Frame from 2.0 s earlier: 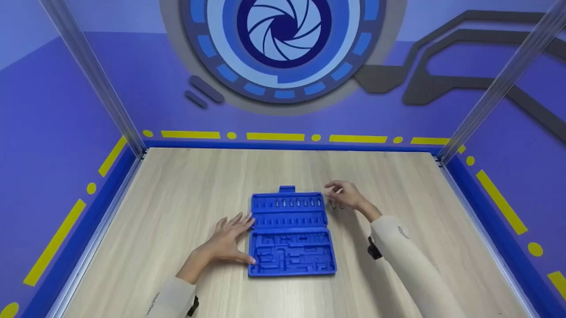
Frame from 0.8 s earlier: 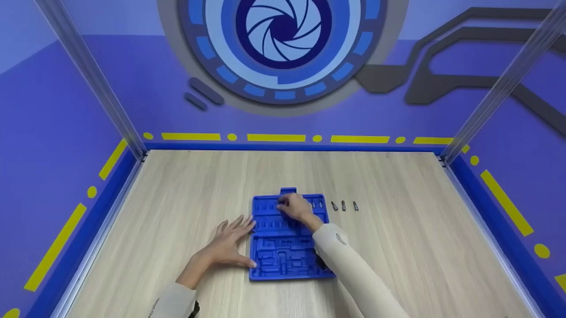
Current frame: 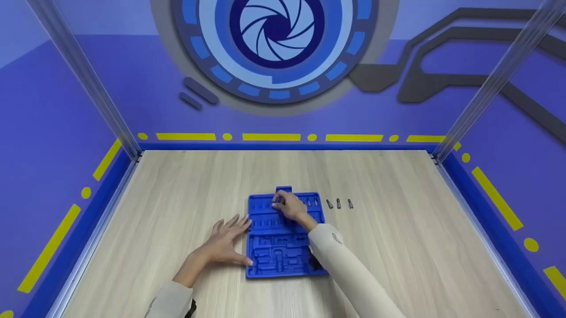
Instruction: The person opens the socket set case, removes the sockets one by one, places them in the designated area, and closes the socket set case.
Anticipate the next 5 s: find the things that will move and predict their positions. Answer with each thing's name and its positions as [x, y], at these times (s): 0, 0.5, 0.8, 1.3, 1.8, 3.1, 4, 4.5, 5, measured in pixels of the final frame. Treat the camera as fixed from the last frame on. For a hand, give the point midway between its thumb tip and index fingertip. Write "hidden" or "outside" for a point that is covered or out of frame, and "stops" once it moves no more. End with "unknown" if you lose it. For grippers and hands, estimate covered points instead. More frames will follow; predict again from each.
small metal bit socket: [274, 204] [281, 195] [294, 191] [318, 190] [342, 194] [358, 204] stops
right hand: [277, 206] [284, 197] [297, 192] [321, 191] [345, 195] [358, 207] [334, 193] [288, 202] [285, 205]

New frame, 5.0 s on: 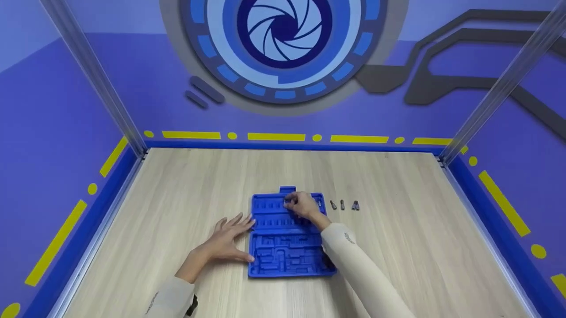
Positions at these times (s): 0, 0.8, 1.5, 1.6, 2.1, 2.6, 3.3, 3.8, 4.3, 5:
small metal bit socket: [286, 202] [286, 201] [292, 199] [295, 197] [319, 188] [338, 188] [367, 199] [366, 205] stops
right hand: [288, 205] [288, 206] [296, 204] [299, 201] [321, 190] [339, 192] [369, 202] [369, 208] [366, 208] [367, 201]

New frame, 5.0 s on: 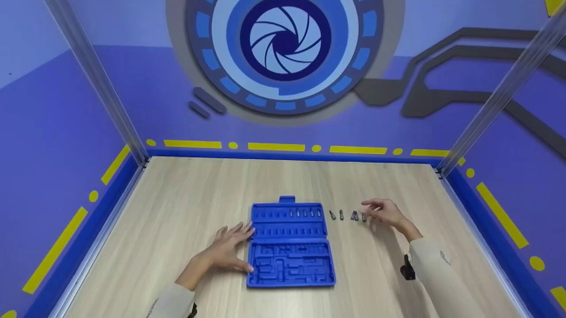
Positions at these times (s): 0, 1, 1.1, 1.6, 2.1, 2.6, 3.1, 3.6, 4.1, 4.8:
small metal bit socket: [292, 213] [292, 213] [291, 214] [291, 212] [291, 211] [296, 209] [306, 209] [322, 204] [338, 205] [370, 212]
right hand: [366, 211] [297, 212] [295, 213] [294, 214] [294, 216] [299, 215] [308, 208] [325, 205] [340, 207] [373, 215]

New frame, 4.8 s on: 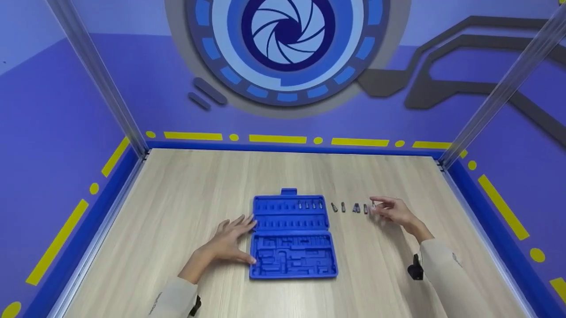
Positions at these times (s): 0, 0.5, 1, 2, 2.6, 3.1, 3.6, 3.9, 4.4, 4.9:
right hand: [375, 207] [372, 213] [372, 213] [336, 205] [305, 209] stops

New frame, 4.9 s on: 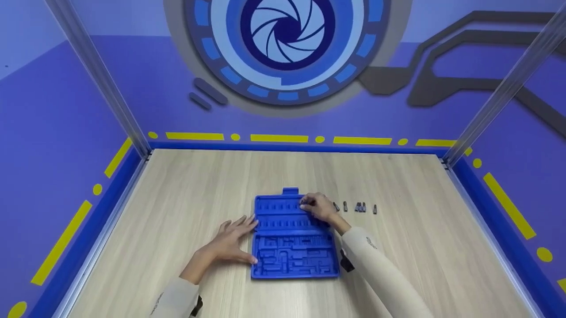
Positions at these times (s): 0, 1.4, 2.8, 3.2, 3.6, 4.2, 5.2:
small metal bit socket: [302, 203] [334, 193] [383, 205] stops
right hand: [305, 208] [338, 196] [386, 204] [383, 209] [383, 208] [380, 198] [321, 205]

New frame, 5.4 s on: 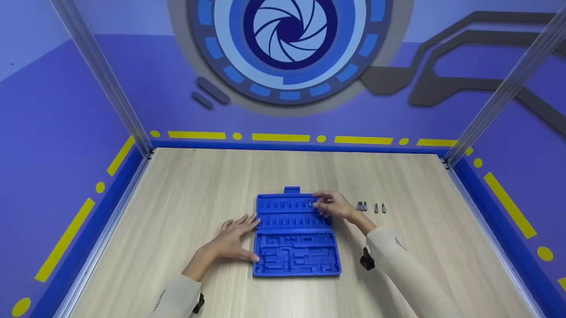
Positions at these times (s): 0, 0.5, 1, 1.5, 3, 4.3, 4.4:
small metal bit socket: [310, 203] [311, 202] [311, 201] [311, 201] [315, 201] [367, 198] [370, 198]
right hand: [317, 203] [314, 203] [312, 204] [313, 205] [318, 208] [370, 199] [373, 200]

